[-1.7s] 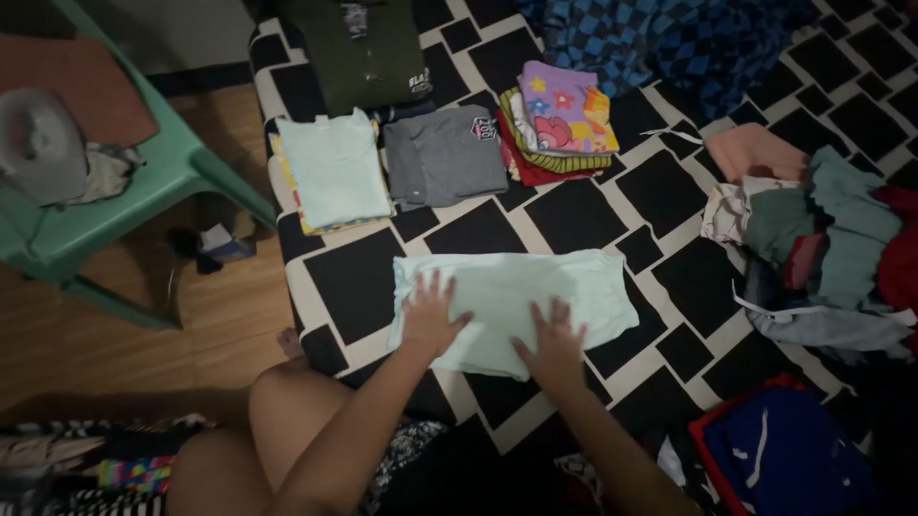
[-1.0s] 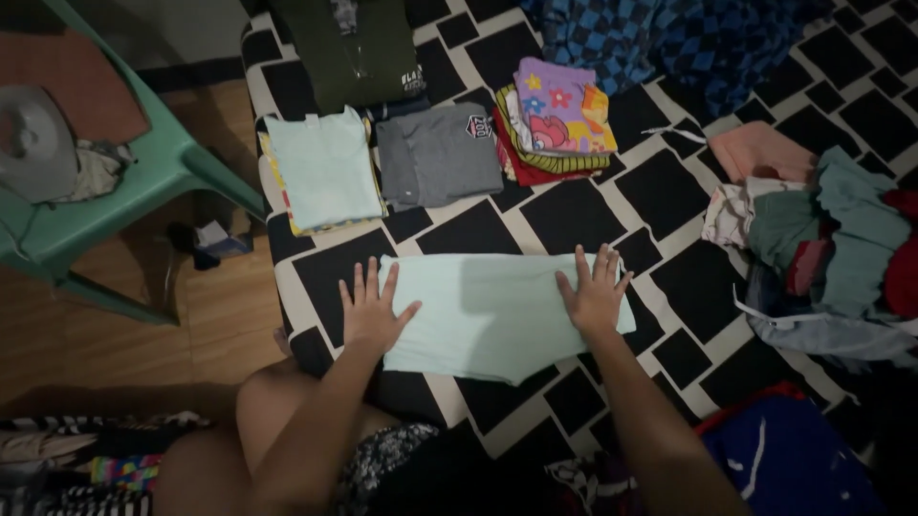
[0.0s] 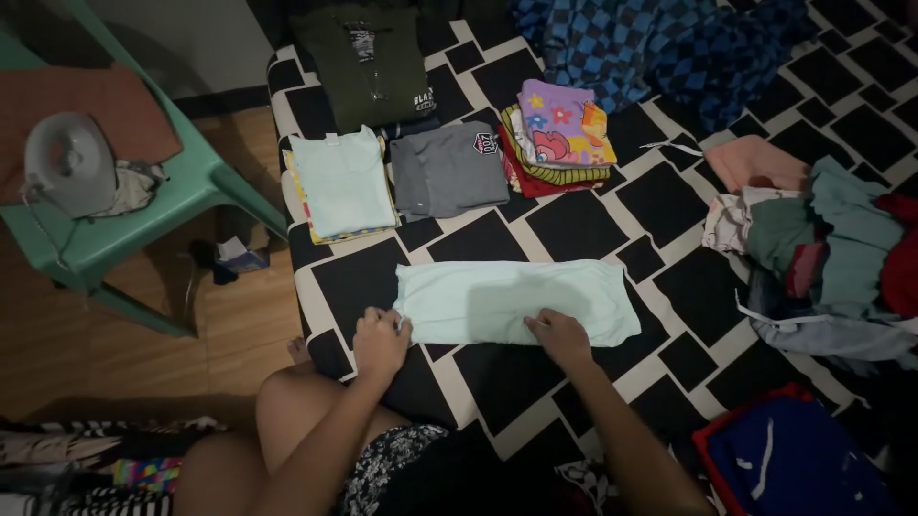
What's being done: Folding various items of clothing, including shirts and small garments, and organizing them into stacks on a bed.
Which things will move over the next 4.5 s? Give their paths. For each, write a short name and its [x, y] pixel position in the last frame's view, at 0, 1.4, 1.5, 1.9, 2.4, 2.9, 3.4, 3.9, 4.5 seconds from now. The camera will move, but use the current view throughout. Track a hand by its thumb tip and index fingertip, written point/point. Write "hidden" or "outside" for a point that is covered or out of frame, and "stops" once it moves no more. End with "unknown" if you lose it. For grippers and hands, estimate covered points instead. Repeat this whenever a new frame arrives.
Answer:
mint green shorts: [514, 301] [535, 303] [536, 302] [542, 301] [531, 302] [517, 325] [512, 319] stops
left hand: [408, 324]/[396, 324] [491, 336]/[472, 272] [500, 346]/[482, 280] [489, 322]/[486, 300] [477, 338]/[463, 305] [458, 347]/[446, 327] [527, 368]/[529, 332] [537, 380]/[529, 328] [530, 379]/[518, 335]
right hand: [526, 321]/[539, 328] [480, 266]/[462, 272] [482, 272]/[470, 277] [481, 269]/[484, 261] [446, 294]/[450, 262] [417, 323]/[448, 297] [535, 311]/[540, 298] [535, 304]/[551, 283] [524, 314]/[548, 284]

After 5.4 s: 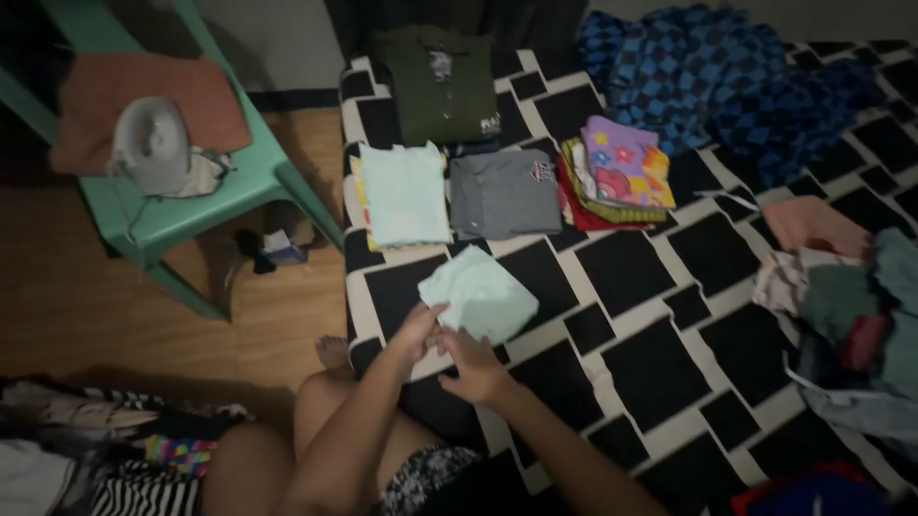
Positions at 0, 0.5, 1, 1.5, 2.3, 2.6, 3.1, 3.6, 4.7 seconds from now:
mint green sleeveless top: [404, 193] [404, 193] [399, 194] [413, 188] [465, 296] [461, 292] [463, 291] [468, 291] [756, 229]
left hand: [448, 304]/[452, 304] [413, 274]/[394, 271] [381, 232]/[361, 233] [409, 213]/[406, 218] [430, 283]/[416, 274] [425, 275]/[406, 262] [425, 279]/[405, 271] [458, 294]/[453, 303] [560, 323]/[555, 287]
right hand: [447, 378]/[445, 335] [457, 342]/[468, 302] [444, 291]/[438, 285] [444, 203]/[411, 207] [491, 321]/[500, 309] [492, 315]/[506, 305] [503, 312]/[516, 305] [501, 307]/[513, 307] [785, 235]/[772, 222]

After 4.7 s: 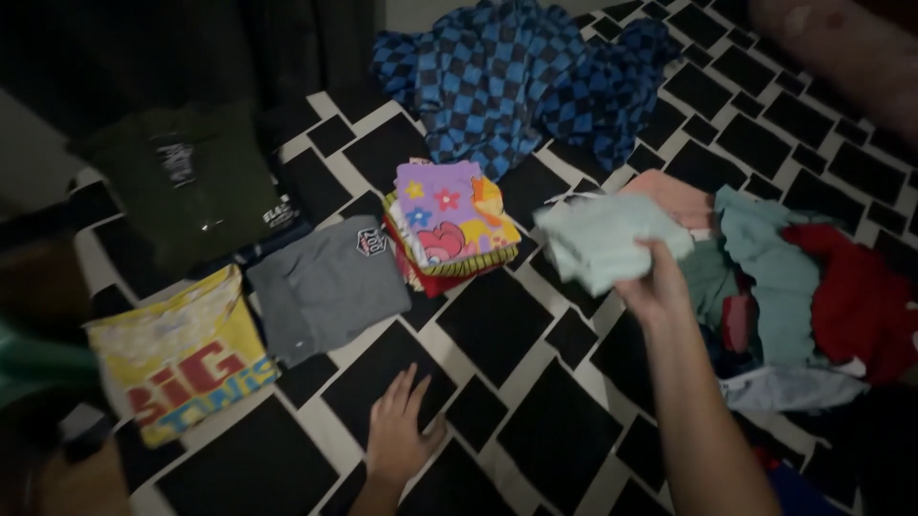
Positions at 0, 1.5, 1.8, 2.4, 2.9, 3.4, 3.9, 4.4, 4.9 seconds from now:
mint green sleeveless top: [610, 238] [551, 226] stops
red T-shirt with white lettering: [858, 304] [875, 317] outside outside outside outside outside outside outside
left hand: [442, 418]/[425, 374] [424, 434]/[393, 374] [413, 471]/[400, 438] outside outside/[423, 506] outside/[391, 499] outside outside outside
right hand: [638, 239]/[624, 221] [793, 333]/[843, 337] [837, 350]/[842, 341] outside outside outside [467, 505]/[436, 497] outside outside/[385, 495]

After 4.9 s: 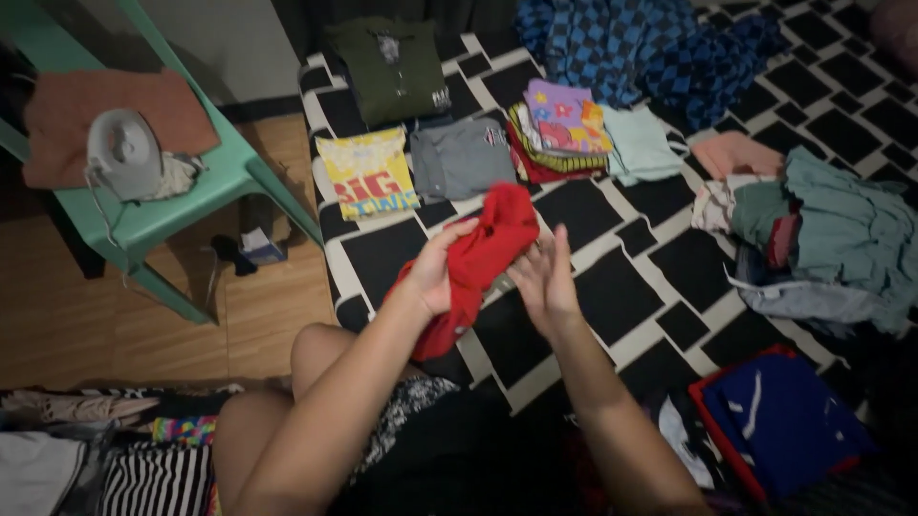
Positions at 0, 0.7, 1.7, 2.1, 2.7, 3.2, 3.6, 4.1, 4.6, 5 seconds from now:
red T-shirt with white lettering: [473, 265] [509, 283] [544, 293] [654, 137] [557, 302] [549, 291] [550, 288] [507, 275] [495, 290] [502, 278]
left hand: [467, 221]/[500, 227] [465, 260]/[481, 258] [515, 226]/[509, 223] [468, 110]/[460, 83] [464, 294]/[448, 301] [510, 310]/[500, 305] [537, 275]/[541, 290] [479, 217]/[527, 227] [441, 220]/[508, 237] [418, 210]/[472, 219]
right hand: [563, 230]/[518, 226] [578, 216]/[540, 205] [635, 240]/[638, 230] [699, 159]/[729, 136] [491, 346]/[491, 322] [579, 296]/[577, 300] [571, 235]/[563, 245] [547, 234]/[550, 236] [511, 282]/[495, 281] [570, 255]/[537, 240]

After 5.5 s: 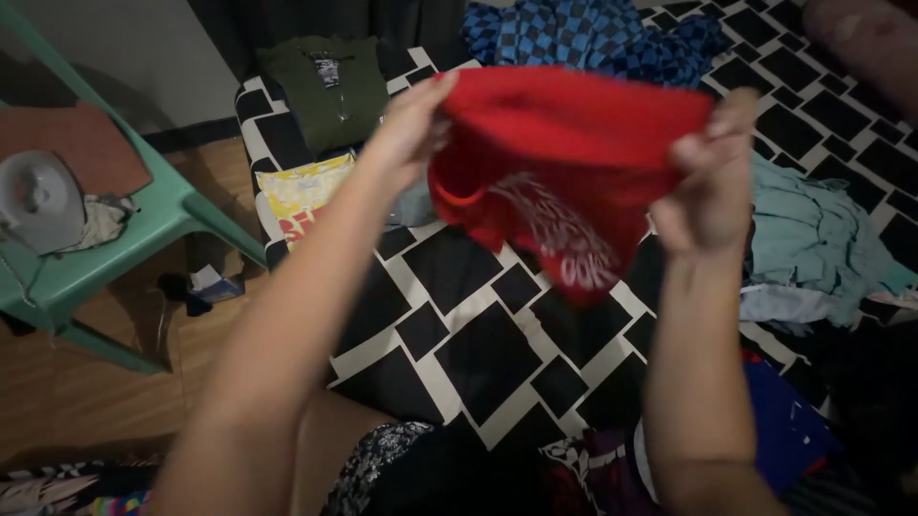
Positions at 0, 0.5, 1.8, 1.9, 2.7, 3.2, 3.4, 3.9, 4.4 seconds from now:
red T-shirt with white lettering: [559, 165] [445, 262] [473, 283] [466, 288] [473, 295] [470, 295] [468, 294] [464, 308] [461, 309]
left hand: [447, 81]/[462, 85] [374, 300]/[341, 287] [376, 302]/[370, 284] [368, 288]/[380, 274] [378, 326]/[366, 310] [372, 326]/[375, 316] [367, 322]/[373, 317] [364, 306]/[363, 303] [375, 308]/[365, 304]
right hand: [666, 158]/[699, 141] [363, 398]/[359, 362] [615, 298]/[621, 306] [626, 279]/[636, 284] [391, 306]/[388, 301] [398, 297]/[402, 300] [410, 283]/[411, 286] [445, 297]/[438, 281] [512, 313]/[524, 297]

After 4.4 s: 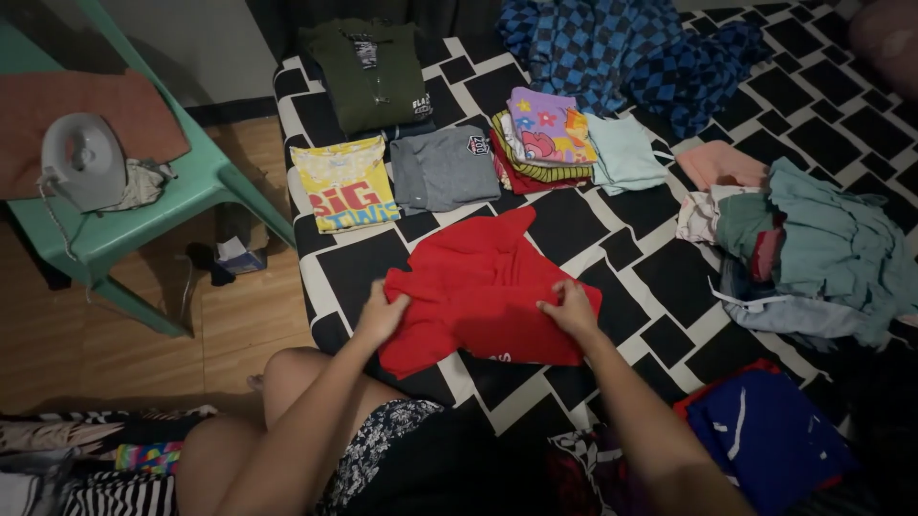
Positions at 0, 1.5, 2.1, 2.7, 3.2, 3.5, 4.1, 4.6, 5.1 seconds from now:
red T-shirt with white lettering: [488, 297] [499, 148] [469, 277] [465, 272] [468, 294] [469, 300] [463, 296] stops
left hand: [406, 290]/[395, 285] [371, 76]/[373, 63] [380, 338]/[380, 317] [378, 289]/[375, 296] [375, 330]/[366, 331] [359, 362]/[344, 357] [421, 353]/[410, 337] [425, 362]/[415, 315] [430, 322]/[417, 303]
right hand: [538, 305]/[550, 290] [658, 73]/[684, 66] [583, 298]/[591, 291] [553, 312]/[553, 315] [560, 339]/[561, 354] [559, 356]/[565, 364] [474, 290]/[493, 311] [479, 272]/[484, 258] [465, 283]/[466, 261]

